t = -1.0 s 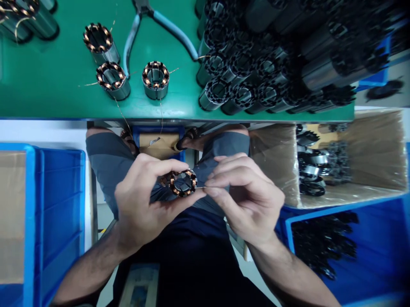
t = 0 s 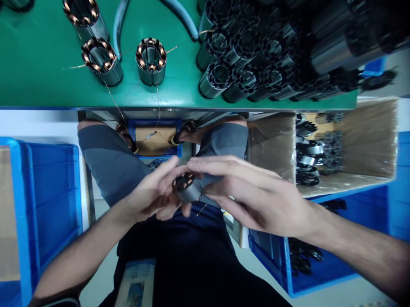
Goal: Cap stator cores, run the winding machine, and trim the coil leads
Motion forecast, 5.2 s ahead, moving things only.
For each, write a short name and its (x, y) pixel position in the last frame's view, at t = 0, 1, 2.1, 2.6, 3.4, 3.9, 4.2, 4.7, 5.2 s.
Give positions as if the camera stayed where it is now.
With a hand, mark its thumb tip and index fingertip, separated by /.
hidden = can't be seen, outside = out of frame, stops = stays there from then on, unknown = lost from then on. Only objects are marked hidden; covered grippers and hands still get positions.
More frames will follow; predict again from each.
copper-wound stator core: (187, 187) (190, 197) (196, 198) (42, 54) (50, 46) stops
copper-wound stator core: hidden hidden outside outside (198, 178) (221, 172) (212, 175) (202, 187) (194, 193)
left hand: (186, 171)/(197, 183) (195, 202)/(203, 190) (195, 204)/(199, 198) (22, 45)/outside (184, 191)/(190, 172) (163, 169)/(167, 170) (185, 172)/(183, 179) (182, 176)/(184, 184) (205, 206)/(200, 159)
right hand: (205, 192)/(208, 197) (207, 216)/(245, 215) unknown

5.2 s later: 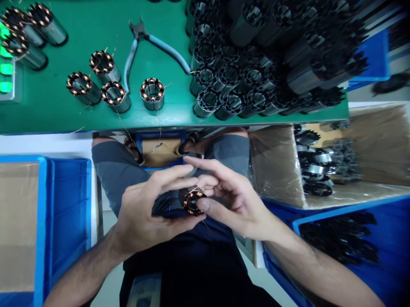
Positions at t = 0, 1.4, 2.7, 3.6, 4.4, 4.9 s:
copper-wound stator core: (192, 200) (189, 197) (200, 207) (188, 199) (193, 212) (55, 98)
left hand: (204, 214)/(196, 171) (199, 190)/(195, 183) (198, 211)/(212, 214) (189, 200)/(198, 197) (190, 210)/(198, 207) (46, 98)/(44, 98)
right hand: (191, 204)/(179, 160) (194, 190)/(193, 188) (202, 221)/(212, 220) (225, 212)/(245, 201) (212, 233)/(226, 219) (198, 211)/(199, 210)

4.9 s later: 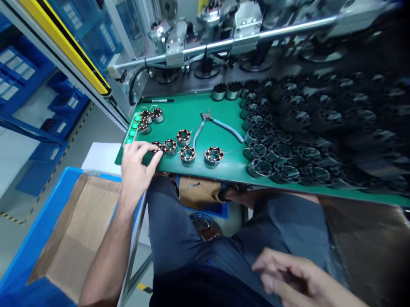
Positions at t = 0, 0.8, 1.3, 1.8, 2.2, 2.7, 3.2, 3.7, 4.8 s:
copper-wound stator core: (144, 127) (244, 241) (283, 241) (269, 242) (256, 241) (273, 247) (253, 251) (243, 241) (241, 241)
left hand: (154, 150)/(152, 149) (240, 249)/(244, 227) (221, 227)/(219, 234) (234, 225)/(231, 232) (244, 243)/(247, 242) (227, 221)/(220, 221) (250, 257)/(260, 239) (253, 251)/(244, 229) (252, 244)/(242, 232)
right hand: (255, 276)/(254, 278) (249, 238)/(231, 209) (284, 239)/(271, 207) (266, 247)/(261, 218) (245, 247)/(246, 218) (266, 254)/(261, 216) (245, 251)/(253, 244) (248, 253)/(254, 253) (244, 238)/(244, 235)

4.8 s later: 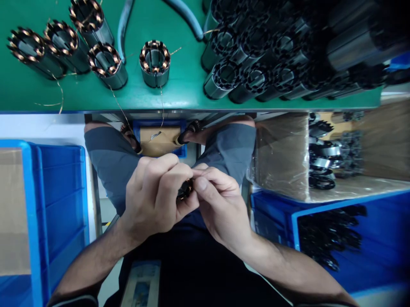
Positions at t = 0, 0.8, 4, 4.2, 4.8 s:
copper-wound stator core: (185, 188) (200, 192) (66, 75) stops
copper-wound stator core: hidden hidden hidden (171, 173) (249, 156)
left hand: (199, 182)/(189, 173) (203, 199)/(199, 188) unknown
right hand: (191, 180)/(191, 176) (206, 192)/(212, 199) (193, 191)/(188, 184) (179, 194)/(167, 115) (257, 156)/(250, 119)

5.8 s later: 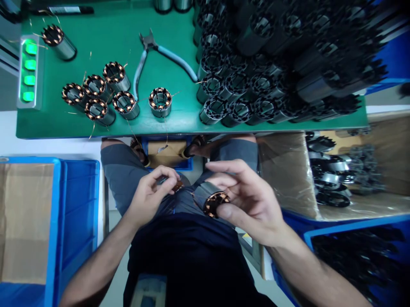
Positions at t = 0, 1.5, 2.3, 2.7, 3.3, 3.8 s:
copper-wound stator core: (212, 200) (185, 195) (186, 199) (185, 205) (203, 225) (203, 210)
left hand: (175, 178)/(174, 187) (201, 195)/(191, 183) (195, 191)/(192, 185) (198, 201)/(199, 206) (209, 232)/(217, 219) (207, 218)/(214, 204)
right hand: (205, 208)/(204, 168) (199, 197)/(200, 201) (190, 191)/(194, 192) (200, 210)/(201, 212) (233, 242)/(230, 235) (217, 227)/(249, 238)

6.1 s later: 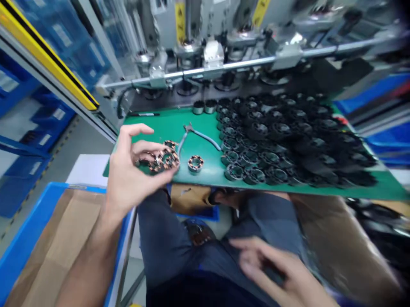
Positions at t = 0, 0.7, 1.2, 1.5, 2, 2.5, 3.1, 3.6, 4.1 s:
copper-wound stator core: (167, 159) (241, 227) (246, 239) (255, 260) (245, 254) (246, 255) (220, 249) (219, 240) (219, 240)
left hand: (173, 165)/(151, 135) (208, 230)/(214, 233) (233, 241)/(230, 236) (227, 234)/(226, 235) (238, 252)/(235, 246) (240, 291)/(221, 227) (232, 252)/(225, 235) (237, 244)/(228, 232) (230, 242)/(228, 233)

